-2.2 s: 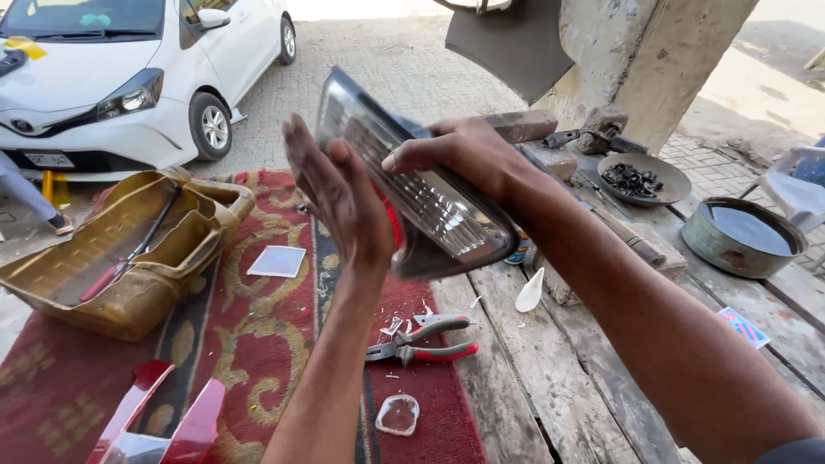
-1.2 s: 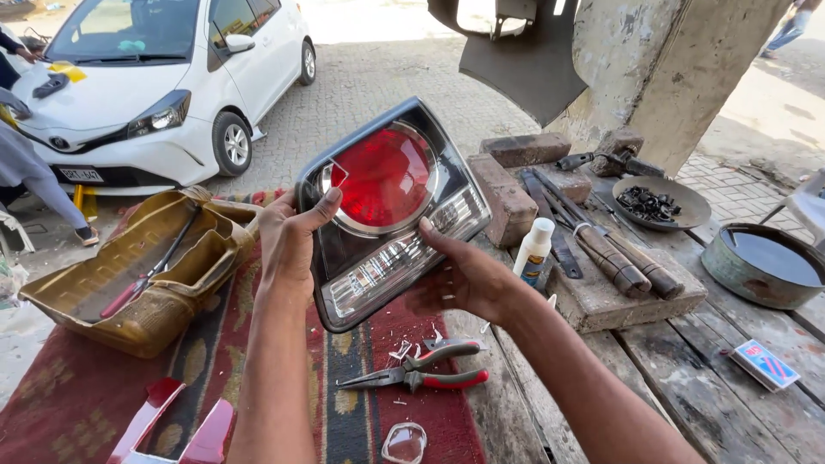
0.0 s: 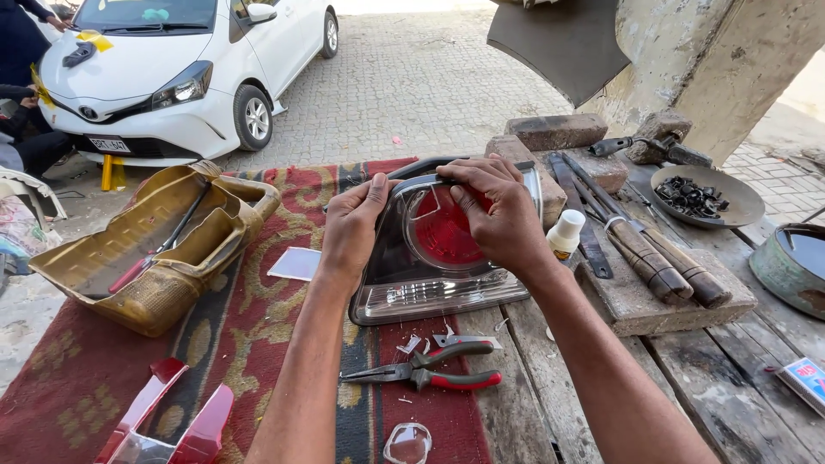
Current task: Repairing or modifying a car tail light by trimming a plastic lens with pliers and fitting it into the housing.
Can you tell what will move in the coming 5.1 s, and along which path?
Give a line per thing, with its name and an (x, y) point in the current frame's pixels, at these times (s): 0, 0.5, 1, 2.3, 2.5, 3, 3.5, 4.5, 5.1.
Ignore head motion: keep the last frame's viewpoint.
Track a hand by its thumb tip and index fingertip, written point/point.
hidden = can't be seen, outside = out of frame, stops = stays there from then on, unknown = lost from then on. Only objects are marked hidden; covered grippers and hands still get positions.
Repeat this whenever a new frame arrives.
left hand: (383, 172)/(406, 176) (438, 219)/(435, 211) (436, 210)/(434, 213) (434, 220)/(420, 213) (428, 217)/(413, 211) (427, 217)/(416, 214) (423, 217)/(414, 218) stops
right hand: (454, 188)/(441, 172) (460, 186)/(440, 172) (459, 191)/(442, 172) (443, 203)/(435, 180) (469, 167)/(463, 140) (664, 127)/(658, 118) (661, 158)/(683, 118) (660, 154)/(691, 116) (651, 152)/(666, 122)

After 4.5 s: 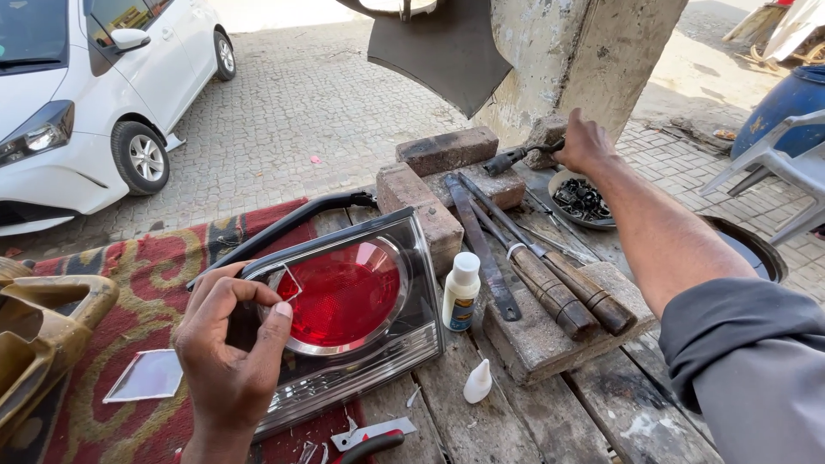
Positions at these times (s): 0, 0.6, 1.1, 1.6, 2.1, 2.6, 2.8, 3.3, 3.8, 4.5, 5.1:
car tail light with round red lens: (333, 313) (334, 311) (325, 314) (320, 335) (330, 332) (319, 327) (318, 327) (328, 321) (338, 319) (300, 305) (242, 281)
metal soldering rod with wooden handle: (545, 255) (545, 255) (545, 255) (545, 255) (545, 255) (545, 255) (545, 255) (545, 255) (546, 245) (541, 235) (413, 289)
left hand: (278, 305)/(274, 311) (278, 306)/(275, 309) (274, 292)/(275, 281) (278, 302)/(286, 298) (290, 297)/(281, 301) (229, 269)/(225, 253) (224, 270)/(222, 257) (272, 276)/(275, 266) (255, 261)/(276, 258) (285, 287)/(252, 249) (217, 277)/(189, 253)
right hand: (553, 157)/(573, 117) (544, 157)/(552, 126) (445, 68)/(454, 47) (295, 273)/(274, 256) (299, 268)/(271, 257) (295, 268)/(266, 256) (295, 268)/(266, 256) (338, 220)/(327, 206) (530, 235)/(537, 236) (529, 211)/(545, 223) (440, 295)/(427, 264)

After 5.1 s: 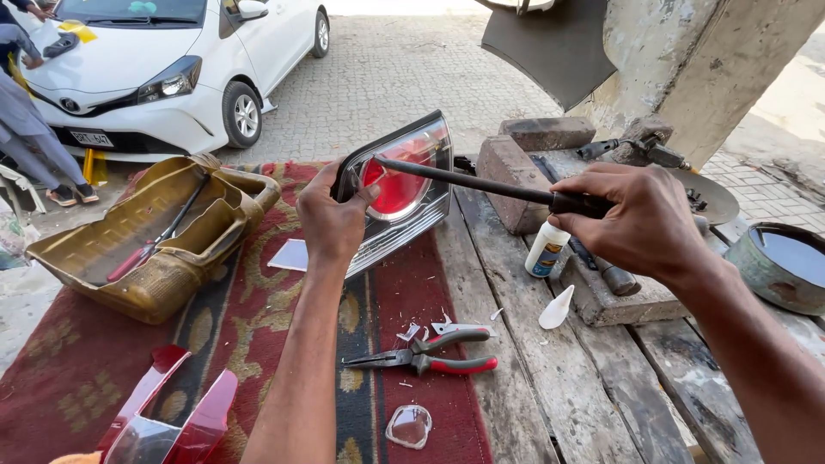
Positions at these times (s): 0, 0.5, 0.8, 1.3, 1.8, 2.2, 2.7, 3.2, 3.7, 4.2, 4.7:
metal soldering rod with wooden handle: (548, 198) (554, 204) (557, 201) (565, 199) (562, 199) (567, 198) (565, 199) (571, 201) (578, 200) stops
left hand: (379, 186)/(363, 165) (381, 187)/(363, 164) (383, 188)/(365, 162) (383, 189)/(363, 160) (384, 188)/(368, 164) (385, 189)/(367, 162) (384, 189)/(370, 165) (388, 190)/(372, 162) stops
right hand: (555, 218)/(547, 196) (566, 221)/(557, 191) (569, 218)/(559, 189) (576, 214)/(566, 181) (572, 211)/(563, 183) (576, 212)/(568, 180) (574, 212)/(565, 181) (583, 215)/(571, 181) (591, 214)/(580, 180) (598, 212)/(588, 183) (595, 218)/(586, 183)

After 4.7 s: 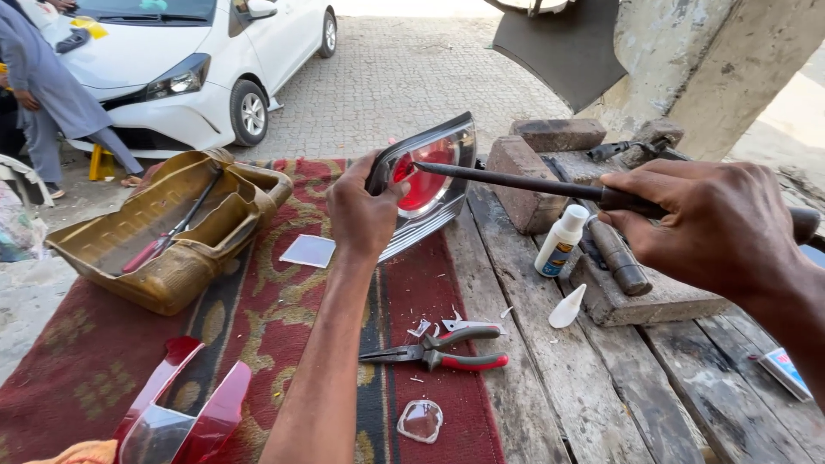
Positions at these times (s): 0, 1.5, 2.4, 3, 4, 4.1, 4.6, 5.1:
metal soldering rod with wooden handle: (601, 195) (600, 195) (602, 186) (603, 188) (605, 185) (605, 190) (603, 213) (583, 248)
right hand: (612, 214)/(604, 179) (613, 209)/(603, 177) (611, 205)/(609, 169) (613, 208)/(611, 171) (612, 209)/(612, 170) (613, 209)/(609, 173) (604, 242)/(602, 210) (579, 266)/(577, 256)

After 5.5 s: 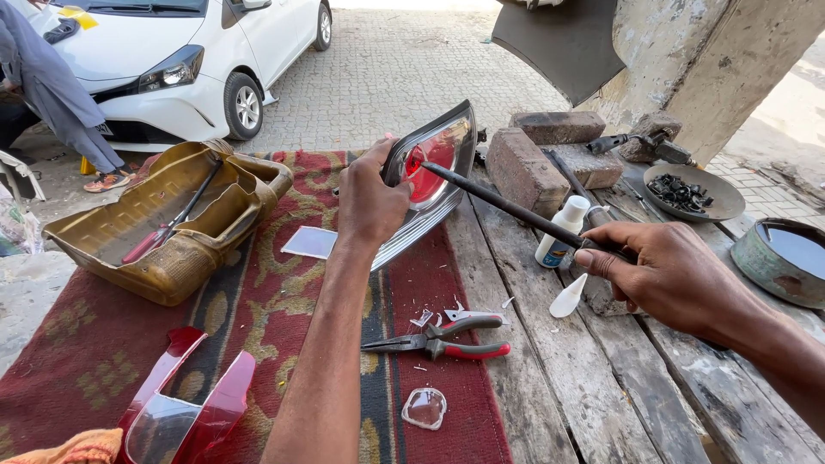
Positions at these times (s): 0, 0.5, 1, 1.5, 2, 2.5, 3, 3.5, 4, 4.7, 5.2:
metal soldering rod with wooden handle: (583, 244) (588, 245) (588, 244) (581, 254) (580, 254) (580, 255) (593, 242) (593, 244) (590, 232) (577, 224) (579, 224)
right hand: (578, 257)/(573, 258) (586, 260)/(580, 260) (584, 257)/(579, 258) (579, 267)/(574, 266) (576, 267)/(573, 271) (575, 269)/(575, 270) (588, 254)/(585, 258) (585, 256)/(582, 266) (592, 255)/(591, 218) (584, 241)/(576, 209) (587, 241)/(579, 211)

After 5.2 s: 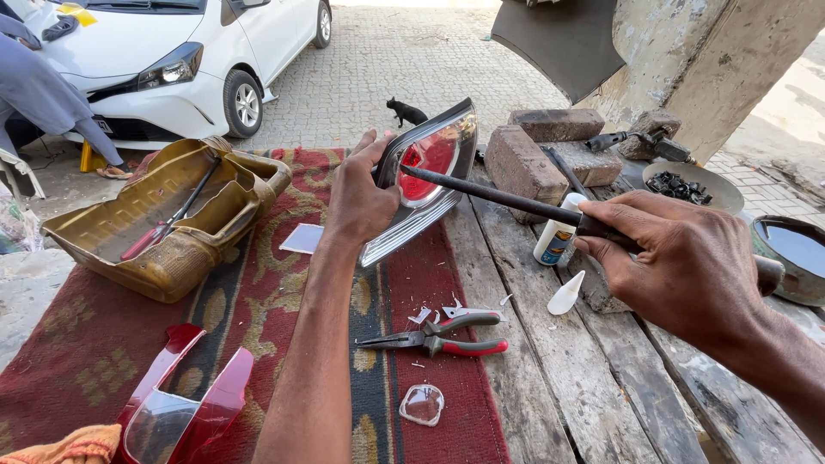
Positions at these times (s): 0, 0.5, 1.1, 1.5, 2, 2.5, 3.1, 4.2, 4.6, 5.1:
metal soldering rod with wooden handle: (579, 220) (581, 215) (583, 213) (581, 222) (581, 222) (583, 218) (614, 200) (579, 243) (585, 239) (586, 239)
right hand: (586, 237)/(579, 207) (591, 232)/(583, 200) (591, 228)/(584, 199) (589, 237)/(582, 210) (590, 238)/(582, 210) (594, 235)/(587, 202) (611, 228)/(618, 184) (576, 259)/(569, 261) (581, 255)/(574, 253) (583, 254)/(574, 254)

